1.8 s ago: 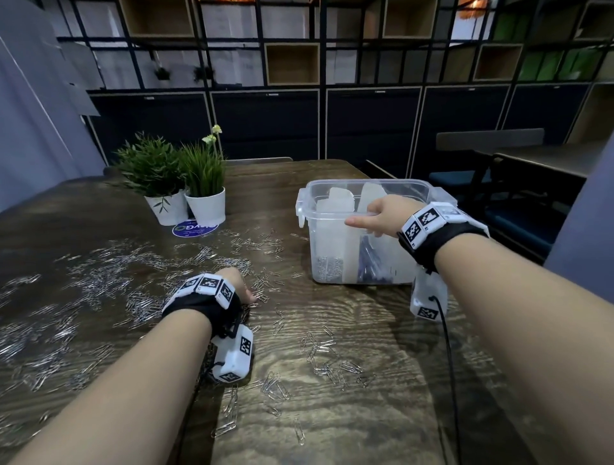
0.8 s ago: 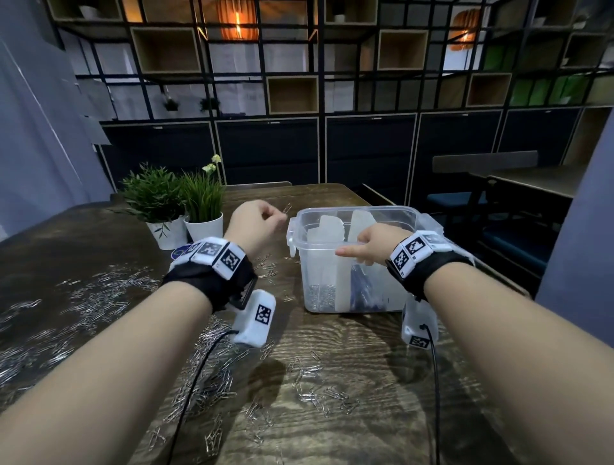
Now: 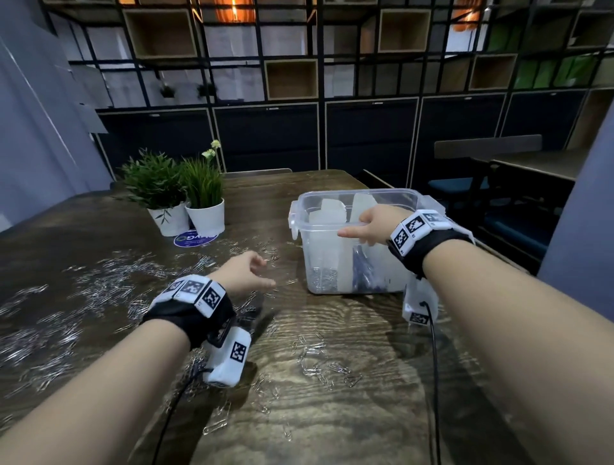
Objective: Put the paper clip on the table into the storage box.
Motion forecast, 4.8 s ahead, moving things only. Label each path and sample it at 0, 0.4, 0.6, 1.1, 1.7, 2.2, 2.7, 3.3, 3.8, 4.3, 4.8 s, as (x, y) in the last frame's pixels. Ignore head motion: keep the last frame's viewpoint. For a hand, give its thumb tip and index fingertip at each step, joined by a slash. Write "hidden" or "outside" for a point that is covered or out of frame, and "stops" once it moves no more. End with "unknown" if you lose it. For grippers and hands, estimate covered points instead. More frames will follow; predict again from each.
silver paper clip: hidden hidden (253, 313) (256, 313) (286, 201) hidden hidden hidden hidden hidden hidden
silver paper clip: hidden hidden hidden hidden hidden hidden hidden hidden (235, 321) (246, 294) (310, 201)
silver paper clip: hidden hidden hidden hidden hidden hidden hidden hidden hidden (213, 324) (207, 304)
left hand: (277, 284)/(266, 266) (258, 326)/(251, 303) (250, 319)/(243, 305) (251, 312)/(242, 312) (284, 207)/(284, 213) (294, 202)/(299, 207) (218, 350)/(206, 318) (210, 331)/(200, 327) (211, 329)/(201, 331) (212, 317)/(198, 317) (207, 306)/(198, 308)
right hand: (336, 231)/(365, 239) (336, 231)/(364, 239) (337, 230)/(364, 239) (337, 229)/(366, 238) (337, 231)/(367, 238) (336, 231)/(366, 239) (330, 231)/(347, 219) (233, 338)/(225, 306) (240, 321)/(239, 316) (252, 296)/(250, 293) (310, 201)/(311, 200)

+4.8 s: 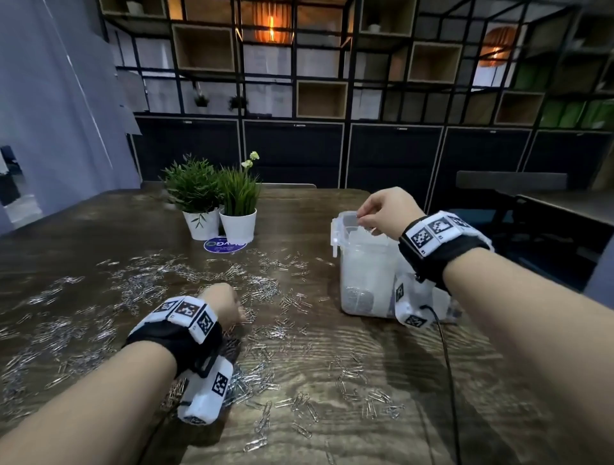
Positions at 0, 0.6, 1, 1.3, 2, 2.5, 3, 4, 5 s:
silver paper clip: (243, 313) (362, 227) hidden hidden hidden hidden hidden hidden hidden
silver paper clip: hidden hidden hidden hidden (340, 376) (341, 381) (343, 353) hidden hidden
silver paper clip: hidden hidden hidden hidden hidden hidden (270, 341) (367, 237) hidden
left hand: (243, 315)/(233, 316) (359, 223)/(358, 228) (324, 241)/(319, 243) (282, 354)/(267, 326) (275, 348)/(262, 345) (271, 348)/(269, 345) (269, 341)/(265, 338) (369, 230)/(366, 234) (299, 309)/(288, 299)
right hand: (358, 221)/(359, 220) (395, 233)/(405, 256) (390, 250)/(400, 246) (367, 304)/(373, 274) (345, 377)/(339, 362) (345, 374)/(343, 368) (346, 351)/(345, 350) (382, 250)/(409, 266) (383, 239)/(399, 248)

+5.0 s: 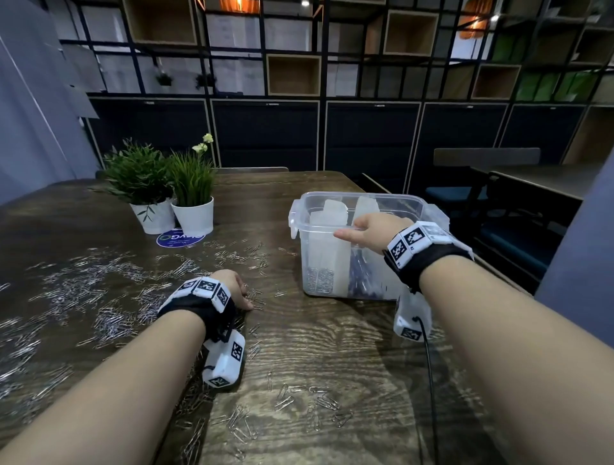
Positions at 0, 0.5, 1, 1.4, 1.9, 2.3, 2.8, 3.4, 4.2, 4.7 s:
silver paper clip: hidden hidden hidden hidden (243, 282) (304, 190) (321, 204) hidden hidden hidden
left hand: (253, 306)/(242, 296) (248, 303)/(240, 300) (248, 301)/(239, 302) (245, 299)/(234, 299) (239, 278)/(234, 281) (299, 193)/(298, 197) (318, 200)/(322, 197) (247, 302)/(233, 281) (248, 290)/(237, 269) (229, 297)/(234, 274)
right hand: (335, 228)/(356, 237) (334, 227)/(355, 235) (334, 229)/(356, 242) (334, 229)/(359, 241) (334, 229)/(359, 240) (334, 229)/(356, 240) (334, 228)/(358, 241) (333, 229)/(357, 240) (326, 219)/(348, 213) (272, 306)/(281, 283)

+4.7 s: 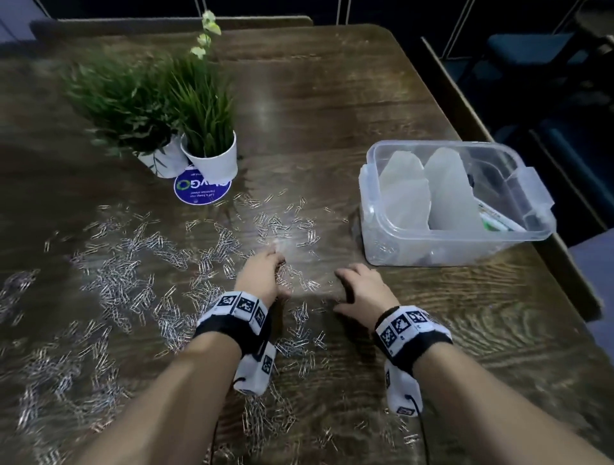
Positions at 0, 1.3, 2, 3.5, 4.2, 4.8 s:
silver paper clip: hidden (294, 260) (417, 207) hidden hidden hidden
silver paper clip: hidden hidden hidden (309, 243) (315, 251) (402, 194)
silver paper clip: hidden hidden hidden (279, 239) (276, 238) (325, 217)
left hand: (285, 291)/(283, 256) (291, 264)/(293, 267) (421, 193)/(416, 201) (279, 240)/(274, 237) (273, 231)/(273, 237) (319, 220)/(322, 221)
right hand: (334, 309)/(337, 271) (381, 221)/(379, 220) (442, 228)/(433, 229) (315, 242)/(311, 243) (321, 249)/(320, 249) (412, 193)/(404, 192)

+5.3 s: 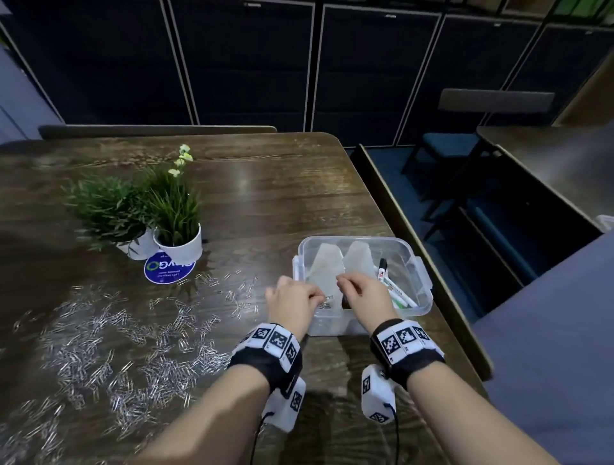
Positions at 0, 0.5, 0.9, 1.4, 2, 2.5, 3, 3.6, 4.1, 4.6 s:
silver paper clip: hidden hidden hidden hidden (240, 312) (252, 326) (323, 284) hidden hidden hidden
silver paper clip: hidden hidden hidden hidden (202, 311) (210, 312) (254, 302) (323, 285) hidden hidden
left hand: (324, 291)/(323, 292) (260, 300)/(257, 287) (204, 313)/(188, 291) (199, 290)/(187, 271) (198, 309)/(201, 306) (210, 307)/(209, 310) (255, 301)/(257, 298) (325, 280)/(324, 277) (219, 310)/(212, 297) (213, 294)/(198, 292)
right hand: (341, 280)/(336, 280) (293, 295)/(293, 291) (218, 329)/(232, 288) (213, 304)/(222, 266) (241, 313)/(241, 312) (252, 325)/(253, 330) (325, 280)/(323, 280) (338, 277)/(337, 275) (246, 304)/(253, 286) (234, 310)/(244, 282)

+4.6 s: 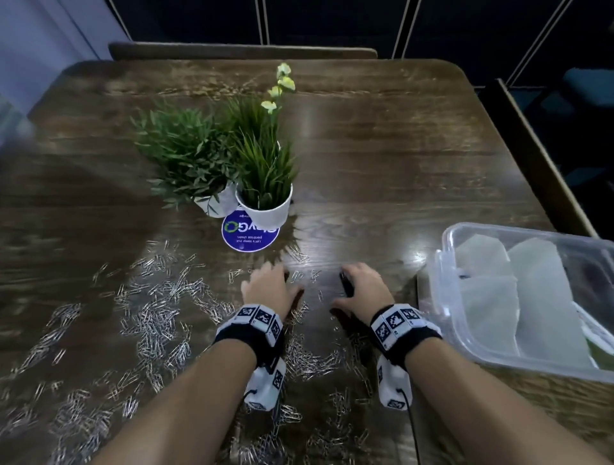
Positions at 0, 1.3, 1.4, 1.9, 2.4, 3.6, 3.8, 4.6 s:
small bunch of silver paper clips: hidden (341, 296) (341, 301) (308, 282) (325, 296) hidden hidden hidden
small bunch of silver paper clips: hidden (300, 264) (296, 270) (277, 279) (277, 289) (519, 342) (510, 359) hidden
left hand: (306, 278)/(285, 270) (297, 262)/(292, 262) (294, 267)/(288, 268) (273, 274)/(270, 273) (274, 282)/(269, 282) (497, 309)/(494, 309) (471, 304)/(477, 289) (294, 376)/(280, 324)
right hand: (330, 301)/(340, 265) (347, 293)/(342, 296) (345, 297)/(342, 298) (308, 281)/(308, 283) (334, 296)/(333, 292) (578, 316)/(555, 326) (553, 330)/(540, 334) (359, 377)/(355, 325)

